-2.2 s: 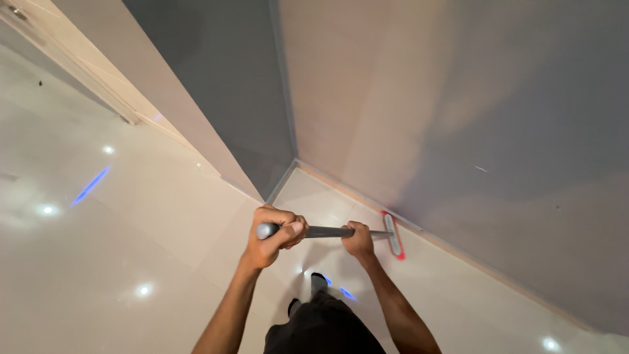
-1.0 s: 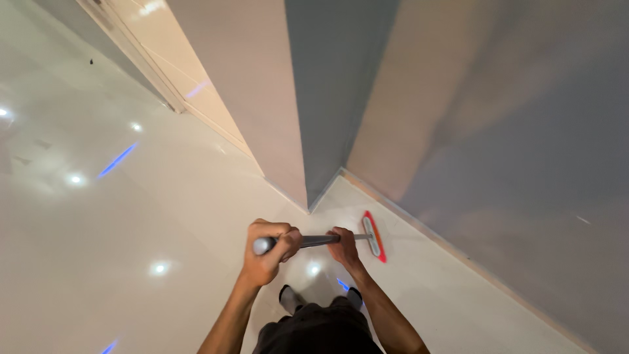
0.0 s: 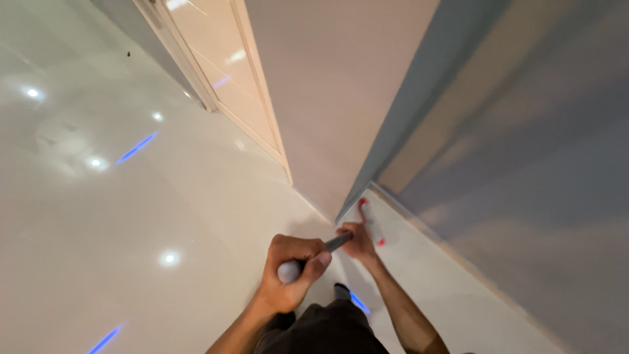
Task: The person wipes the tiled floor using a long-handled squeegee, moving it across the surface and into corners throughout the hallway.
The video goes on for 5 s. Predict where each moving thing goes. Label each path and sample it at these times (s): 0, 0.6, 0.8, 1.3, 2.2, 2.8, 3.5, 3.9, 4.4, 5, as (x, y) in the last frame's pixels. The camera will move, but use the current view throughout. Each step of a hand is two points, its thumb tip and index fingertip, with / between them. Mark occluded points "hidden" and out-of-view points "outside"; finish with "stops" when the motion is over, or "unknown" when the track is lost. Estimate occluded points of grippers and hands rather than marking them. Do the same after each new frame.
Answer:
red squeegee broom with long gray handle: (338, 241) (273, 233) (270, 232) (236, 206) (179, 156) (170, 141) (130, 97) (112, 81) (102, 58) (52, 16)
left hand: (321, 260)/(305, 275) (224, 227)/(205, 245) (211, 226)/(189, 239) (167, 171)/(147, 183) (102, 104)/(81, 111) (86, 75)/(72, 83) (30, 20)/(15, 23) (25, 14)/(8, 17) outside outside
right hand: (337, 235)/(342, 239) (285, 232)/(295, 238) (286, 231)/(295, 239) (264, 213)/(268, 223) (218, 174)/(220, 184) (214, 166)/(215, 173) (183, 128)/(184, 135) (161, 111)/(162, 117) (154, 94)/(156, 98) (115, 56)/(116, 60)

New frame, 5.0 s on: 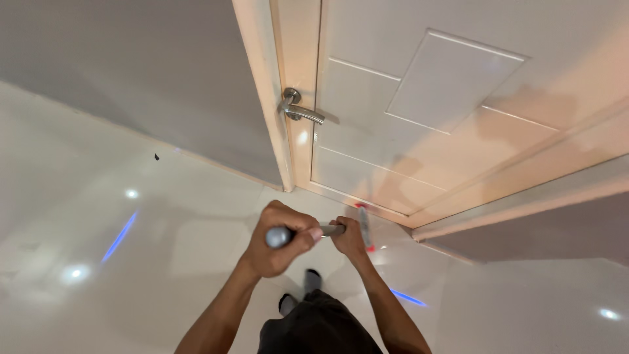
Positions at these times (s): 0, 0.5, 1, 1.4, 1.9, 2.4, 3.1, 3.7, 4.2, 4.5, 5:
red squeegee broom with long gray handle: (333, 230) (290, 214) (242, 187) (215, 181) (169, 161) (117, 142) (55, 125) (38, 121) outside outside outside
left hand: (315, 229)/(289, 245) (249, 193)/(228, 209) (162, 162)/(141, 176) (148, 148)/(130, 165) (64, 117)/(45, 127) (15, 100)/outside outside outside outside outside outside
right hand: (333, 222)/(334, 226) (301, 217)/(304, 221) (268, 199)/(272, 202) (243, 192)/(246, 197) (214, 178)/(217, 178) (163, 160)/(166, 164) (117, 146)/(120, 153) (106, 145)/(108, 150) (36, 118)/(43, 123) (43, 122)/(47, 128) outside

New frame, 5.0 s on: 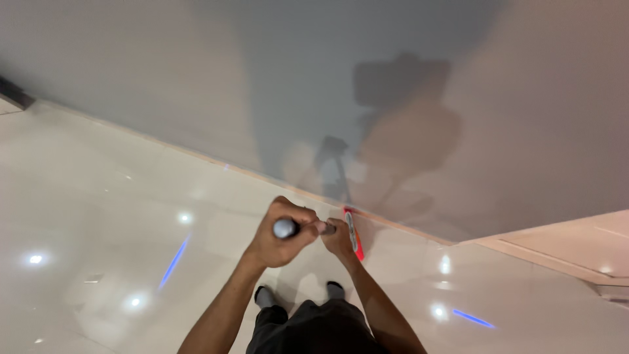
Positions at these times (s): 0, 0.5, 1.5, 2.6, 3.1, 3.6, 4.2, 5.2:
red squeegee broom with long gray handle: (328, 228) (297, 219) (211, 186) (120, 144) (55, 118) (17, 113) (9, 110) outside
left hand: (318, 225)/(289, 235) (239, 197)/(217, 209) (123, 152)/(108, 165) (25, 103)/(5, 114) outside outside outside outside
right hand: (321, 225)/(326, 230) (311, 222)/(315, 227) (245, 194)/(248, 198) (169, 158)/(173, 160) (119, 143)/(124, 150) (85, 137)/(88, 141) (81, 133)/(85, 139) (30, 107)/(32, 112)

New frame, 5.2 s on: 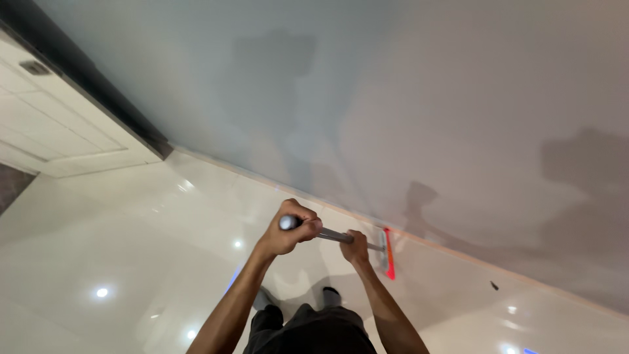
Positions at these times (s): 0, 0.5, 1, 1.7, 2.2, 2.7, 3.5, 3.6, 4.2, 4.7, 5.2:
red squeegee broom with long gray handle: (341, 237) (273, 216) (216, 198) (182, 185) (95, 150) (71, 145) outside outside outside outside outside
left hand: (319, 223)/(296, 235) (216, 206)/(185, 213) (150, 173)/(124, 185) (85, 146)/(70, 161) outside outside outside outside outside outside outside
right hand: (344, 235)/(347, 241) (291, 219)/(297, 226) (243, 203)/(249, 211) (221, 197)/(224, 204) (152, 169)/(160, 175) (133, 166)/(138, 172) (58, 144)/(65, 148) (44, 145)/(53, 149) (9, 136)/(17, 137) outside outside

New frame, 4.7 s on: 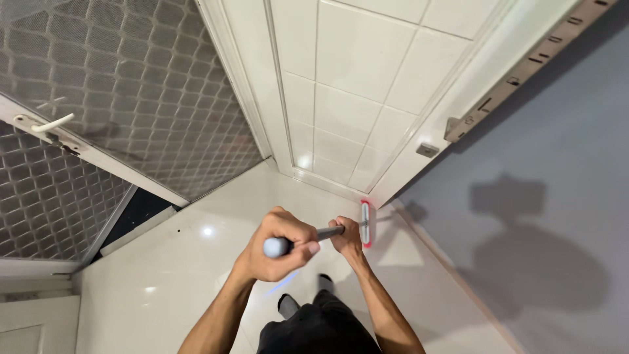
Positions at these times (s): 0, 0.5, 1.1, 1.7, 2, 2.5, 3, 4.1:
red squeegee broom with long gray handle: (331, 232) (275, 209) (217, 187) (150, 167) (127, 193) (43, 191) (41, 207) outside
left hand: (313, 246)/(280, 249) (231, 193)/(216, 208) (134, 161)/(117, 181) (44, 154)/(24, 176) (15, 179)/outside outside outside outside
right hand: (332, 222)/(341, 232) (286, 207)/(293, 214) (242, 192)/(248, 197) (188, 175)/(199, 178) (165, 195)/(174, 196) (105, 197)/(118, 196) (100, 208)/(107, 207) outside

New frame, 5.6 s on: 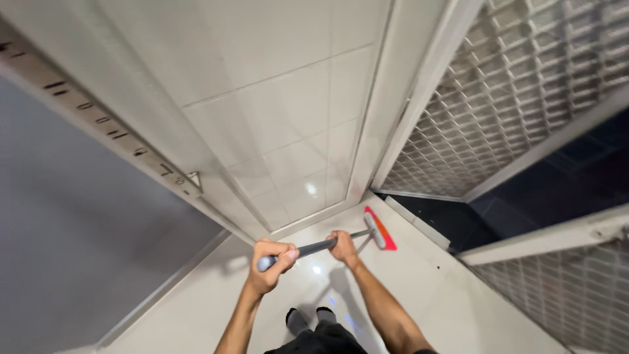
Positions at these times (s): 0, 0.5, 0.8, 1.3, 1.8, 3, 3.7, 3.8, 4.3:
red squeegee broom with long gray handle: (326, 244) (289, 258) (273, 262) (172, 313) (190, 327) outside outside outside outside
left hand: (294, 251)/(278, 267) (237, 280)/(215, 301) (199, 292)/(192, 312) outside outside outside outside outside outside
right hand: (329, 235)/(334, 241) (298, 248)/(305, 254) (288, 248)/(294, 254) (205, 292)/(213, 298) (225, 299)/(232, 303) outside outside outside outside

